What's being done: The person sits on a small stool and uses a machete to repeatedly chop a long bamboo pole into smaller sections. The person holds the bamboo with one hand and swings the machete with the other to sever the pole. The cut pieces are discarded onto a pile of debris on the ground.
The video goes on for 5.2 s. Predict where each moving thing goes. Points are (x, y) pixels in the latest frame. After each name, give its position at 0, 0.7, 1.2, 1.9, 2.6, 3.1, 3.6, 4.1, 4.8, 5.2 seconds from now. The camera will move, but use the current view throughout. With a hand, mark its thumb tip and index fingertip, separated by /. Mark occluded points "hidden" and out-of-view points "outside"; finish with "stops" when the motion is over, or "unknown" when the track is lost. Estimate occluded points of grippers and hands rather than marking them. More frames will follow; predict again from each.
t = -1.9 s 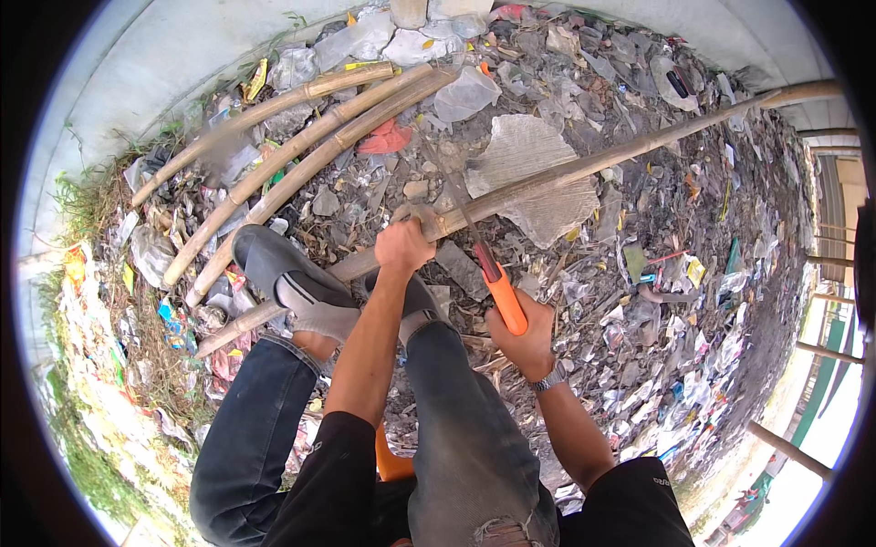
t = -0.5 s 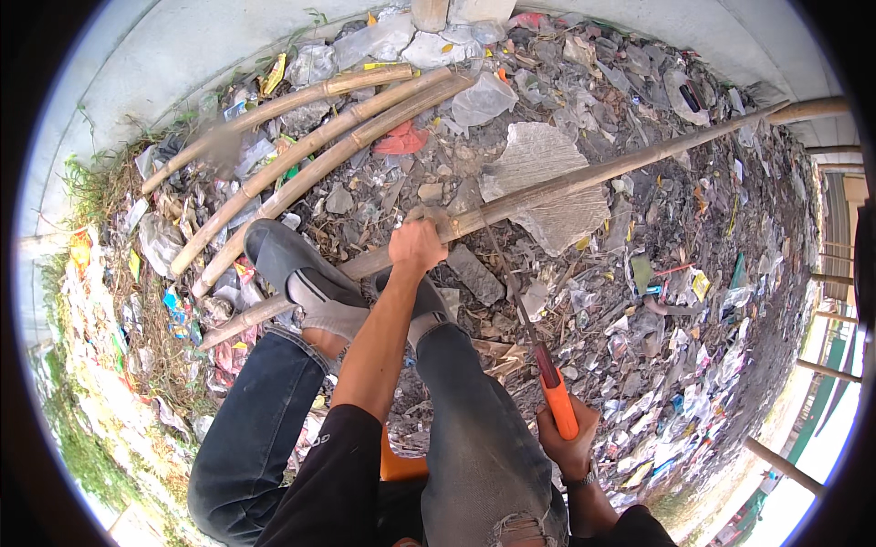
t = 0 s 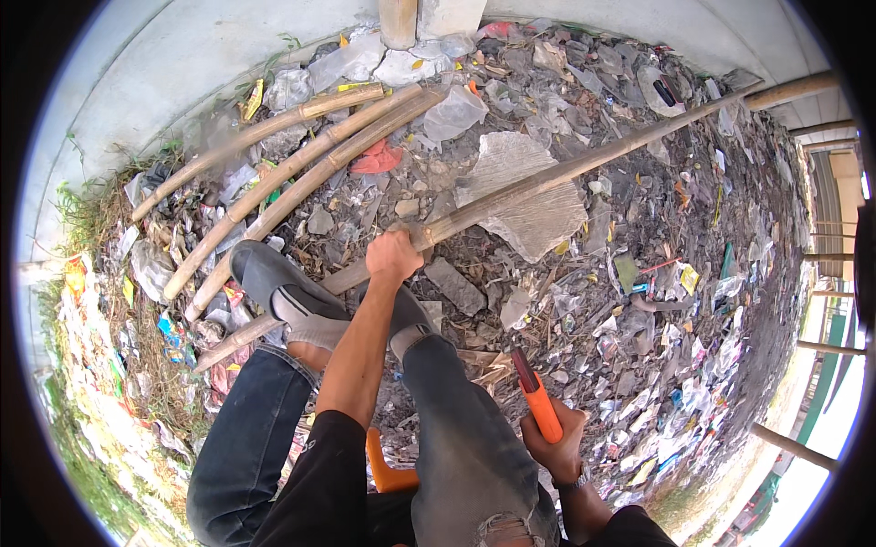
hand saw with orange handle: (517, 349) (501, 287) (490, 262) (521, 285) (548, 192) (543, 259) (525, 259) (501, 288) (512, 315) (526, 343)
long bamboo pole: (493, 204) (491, 213) (491, 215) (501, 209) (457, 219) (457, 219) (480, 210) (488, 217) stops
left hand: (415, 251)/(404, 241) (422, 259)/(411, 248) (421, 257)/(411, 246) (419, 258)/(416, 244) (420, 250)/(401, 207) outside/(771, 346) (426, 262)/(415, 224) (428, 257)/(417, 243) stops
right hand: (528, 415)/(532, 408) (523, 350)/(528, 349) (516, 331)/(524, 318) (567, 333)/(572, 329) (599, 295)/(611, 269) (580, 342)/(590, 328) (550, 334)/(560, 335) (520, 353)/(538, 356) (529, 382)/(539, 384) (542, 410)/(554, 414)

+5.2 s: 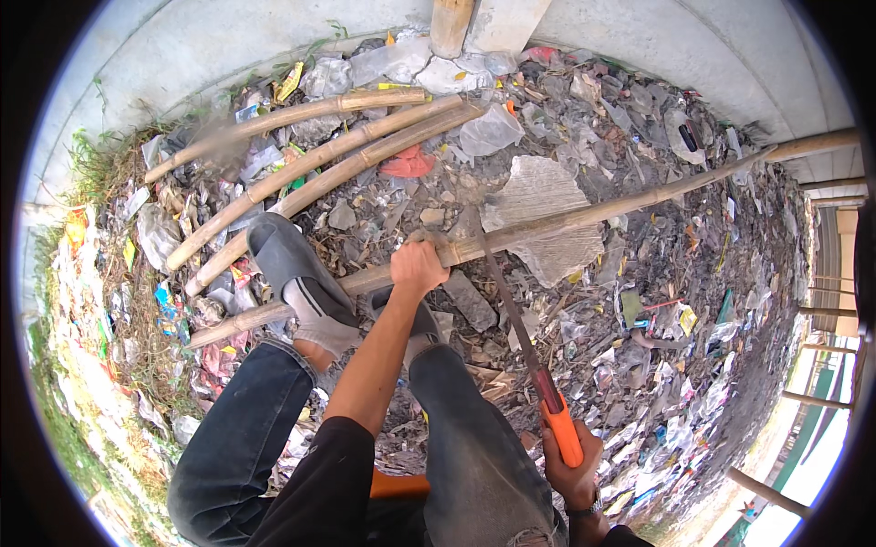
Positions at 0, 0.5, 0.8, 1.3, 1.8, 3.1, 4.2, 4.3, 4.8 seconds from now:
hand saw with orange handle: (534, 364) (496, 281) (545, 382) (527, 390) (524, 322) (532, 396) (593, 320) (545, 312) (519, 341)
right hand: (544, 430)/(553, 435) (507, 344)/(513, 347) (558, 445)/(559, 434) (533, 456)/(538, 452) (530, 384)/(533, 380) (537, 460)/(542, 456) (608, 409)/(608, 390) (569, 388)/(572, 383) (529, 404)/(537, 408)

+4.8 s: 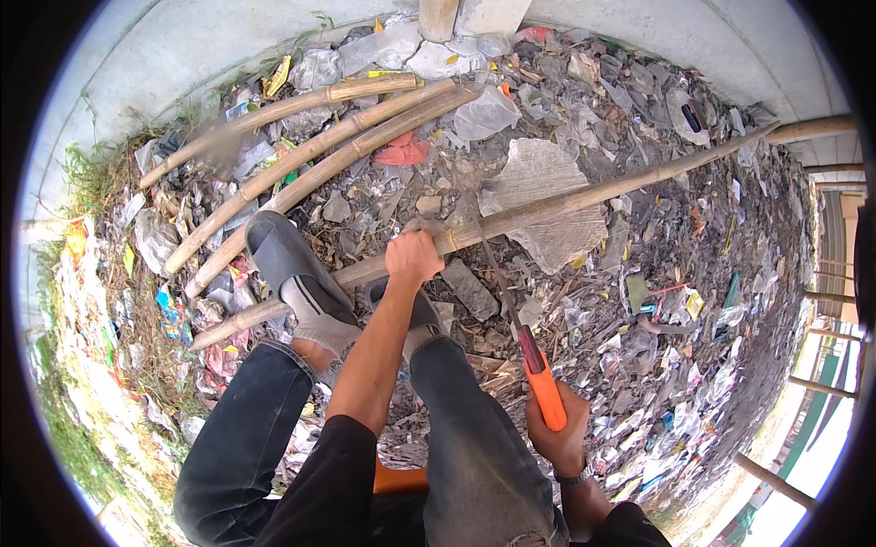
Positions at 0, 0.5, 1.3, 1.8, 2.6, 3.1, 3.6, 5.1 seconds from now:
hand saw with orange handle: (521, 332) (516, 347) (525, 332) (529, 354) (502, 284) (511, 287) (508, 266) (522, 325)
right hand: (532, 398)/(541, 402) (547, 408)/(550, 405) (537, 400)/(538, 391) (538, 414)/(539, 403) (513, 355)/(520, 359) (519, 360)/(525, 360) (531, 326)/(540, 325) (535, 388)/(543, 396)

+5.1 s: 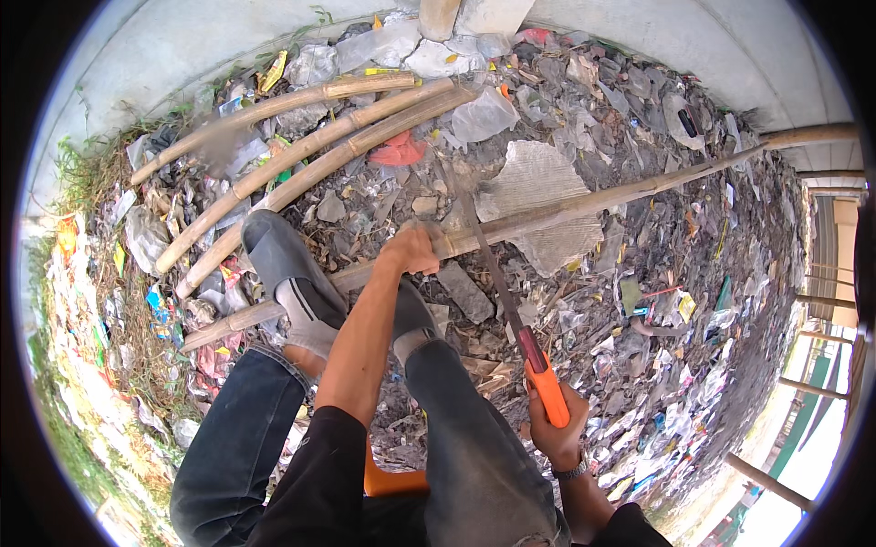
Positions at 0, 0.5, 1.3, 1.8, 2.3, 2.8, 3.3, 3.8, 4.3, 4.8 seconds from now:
hand saw with orange handle: (517, 328) (521, 351) (551, 354) (601, 347) (537, 337) (501, 347) (499, 369) (467, 299) (456, 255) (464, 281)
long bamboo pole: (506, 228) (499, 228) (505, 236) (493, 232) (483, 241) stops
left hand: (427, 272)/(420, 259) (431, 261)/(417, 247) (437, 270)/(419, 251) (401, 268)/(391, 250) (402, 282)/(390, 265) (409, 274)/(391, 262) (404, 274)/(392, 264) (398, 268)/(395, 265) (407, 273)/(398, 265) (402, 274)/(393, 265)
right hand: (532, 391)/(539, 399) (528, 418)/(538, 420) (550, 422)/(553, 418) (577, 409)/(578, 410) (540, 408)/(543, 408) (520, 414)/(523, 409) (519, 439)/(523, 438) (487, 371)/(494, 371) (477, 322)/(482, 317) (483, 355)/(487, 354)

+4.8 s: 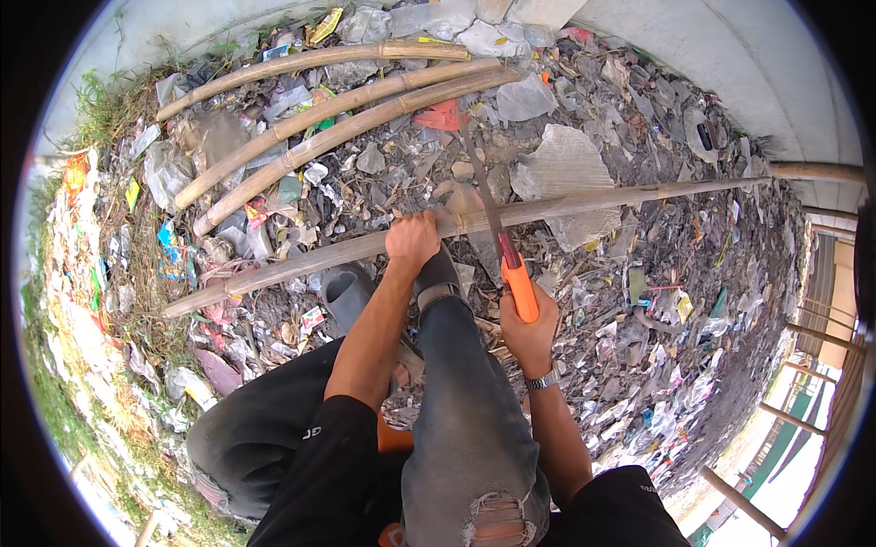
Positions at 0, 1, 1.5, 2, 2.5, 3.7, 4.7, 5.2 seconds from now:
hand saw with orange handle: (501, 238) (515, 294) (522, 309) (520, 323) (510, 317) (570, 298) (499, 313) (502, 318)
long bamboo pole: (508, 215) (501, 213) (505, 212) (504, 209) (496, 204) (515, 194) (507, 204) (480, 214)
left hand: (430, 233)/(422, 224) (425, 229)/(419, 221) (421, 227)/(418, 224) (420, 222)/(417, 222) (415, 224)/(410, 218) (420, 228)/(410, 212) (401, 239)/(393, 225) (403, 235)/(395, 220)
right hand: (512, 310)/(515, 310) (525, 359)/(529, 355) (534, 374)/(538, 369) (524, 389)/(530, 380) (517, 370)/(522, 363) (563, 371)/(566, 367) (509, 376)/(521, 381) (511, 381)/(523, 385)

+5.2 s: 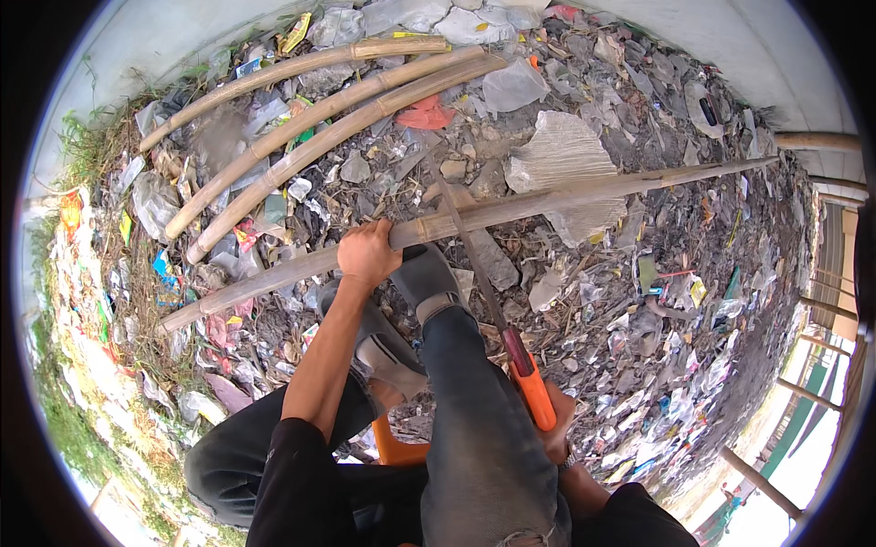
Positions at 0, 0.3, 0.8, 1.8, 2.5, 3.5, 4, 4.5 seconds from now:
hand saw with orange handle: (504, 328) (521, 295) (520, 319) (619, 318) (613, 322) (600, 326) (614, 344) (620, 360)
long bamboo pole: (474, 217) (486, 208) (491, 206) (611, 169) (626, 166) (514, 212) (514, 202) (502, 214)
short grey bamboo section: hidden hidden hidden (312, 245) (342, 204) stops
left hand: (396, 244)/(387, 229) (417, 237)/(409, 223) (417, 234)/(411, 223) (397, 212)/(384, 188) (525, 206)/(523, 170) (306, 259)/(292, 235) (398, 244)/(386, 209) (283, 319)/(282, 285)
right hand: (516, 394)/(529, 397) (535, 369)/(537, 362) (539, 398)/(541, 390) (607, 393)/(604, 393) (599, 390)/(597, 394) (577, 388)/(581, 378) (597, 403)/(598, 413) (595, 400)/(596, 406)

